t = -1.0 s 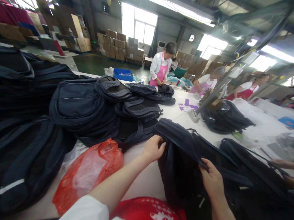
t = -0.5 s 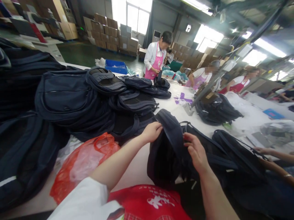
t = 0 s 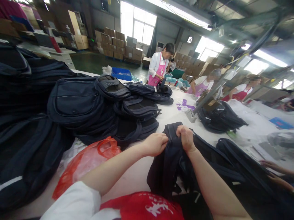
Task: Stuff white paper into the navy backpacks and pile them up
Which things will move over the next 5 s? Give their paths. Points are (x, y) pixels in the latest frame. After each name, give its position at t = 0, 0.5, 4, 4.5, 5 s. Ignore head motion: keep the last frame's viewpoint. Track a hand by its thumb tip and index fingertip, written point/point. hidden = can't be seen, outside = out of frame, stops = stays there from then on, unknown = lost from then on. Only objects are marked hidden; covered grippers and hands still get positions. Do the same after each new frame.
navy backpack: (169, 160) (174, 149) (204, 146) stops
navy backpack: (113, 87) (113, 87) (120, 147) (150, 143) (152, 143)
left hand: (168, 144)/(164, 148) (156, 163)/(155, 163) unknown
right hand: (183, 129)/(180, 139) (191, 112)/(187, 122) (142, 154)/(141, 153) (176, 152)/(174, 151) (176, 155)/(174, 153)

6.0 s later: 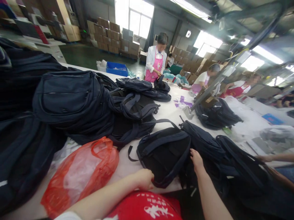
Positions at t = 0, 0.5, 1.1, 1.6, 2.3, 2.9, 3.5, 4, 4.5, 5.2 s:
navy backpack: (164, 154) (164, 154) (162, 156) (158, 157) (155, 154) (156, 158) (158, 157) (159, 170) (148, 166) (132, 164)
left hand: (152, 184)/(152, 179) (145, 147)/(144, 147) (136, 161)/(141, 152) (148, 168)/(145, 165) (154, 160)/(157, 158) (148, 167)/(151, 165) (146, 153)/(143, 157) (149, 143)/(148, 144) (135, 143)/(135, 143) (111, 152)/(119, 146)
right hand: (192, 150)/(189, 149) (177, 164)/(183, 160) unknown

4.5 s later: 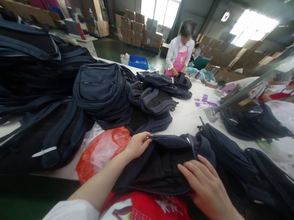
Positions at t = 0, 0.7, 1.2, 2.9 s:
navy backpack: (163, 165) (147, 160) (142, 157) (155, 152)
left hand: (151, 139)/(151, 138) (130, 143)/(137, 139) (125, 141)/(135, 128) (147, 180)/(146, 171)
right hand: (195, 181)/(179, 171) (157, 172)/(149, 177) (160, 173)/(155, 180) (169, 177)/(166, 172)

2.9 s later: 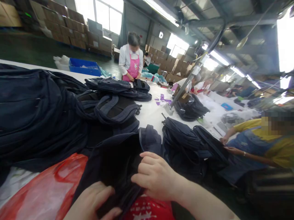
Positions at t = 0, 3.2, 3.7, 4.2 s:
navy backpack: (119, 168) (187, 132) (182, 143) (171, 116)
navy backpack: hidden hidden (54, 112) (34, 121)
navy backpack: hidden (126, 102) (113, 125) (113, 125)
right hand: (139, 185)/(135, 182) (134, 131)/(139, 131) (173, 143)/(173, 142) (179, 110)/(180, 112)

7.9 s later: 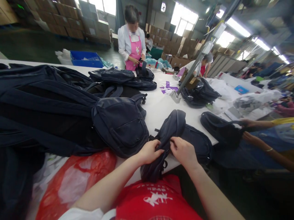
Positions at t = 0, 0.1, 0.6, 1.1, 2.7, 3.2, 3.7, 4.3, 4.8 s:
navy backpack: (164, 145) (165, 145) (162, 152) (156, 160) (160, 160) (166, 164) (153, 162) (156, 159) (150, 175)
left hand: (163, 150)/(162, 148) (163, 151)/(161, 149) (147, 164)/(149, 161) (154, 148)/(155, 149) (160, 151)/(165, 146) (156, 150)/(161, 145) (158, 142)/(158, 138) (156, 141)/(155, 138) (175, 143)/(178, 142)
right hand: (171, 143)/(171, 139) (174, 143)/(172, 142) (185, 118)/(185, 118) (177, 136)/(179, 133) unknown

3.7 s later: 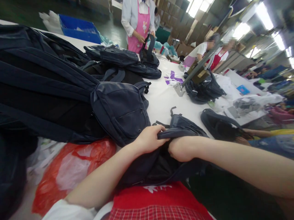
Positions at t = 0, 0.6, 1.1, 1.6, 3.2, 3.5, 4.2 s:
navy backpack: (161, 159) (163, 155) (159, 172) (163, 184) (150, 181) (155, 177) (144, 178)
left hand: (168, 139)/(167, 134) (166, 137)/(164, 134) (189, 142)/(190, 140) (194, 161)/(192, 167) unknown
right hand: (165, 153)/(171, 153) (201, 149)/(194, 129) (203, 161)/(200, 143) (208, 176)/(204, 162) (172, 190)/(183, 183) (188, 174)/(190, 168) (188, 153)/(182, 149)

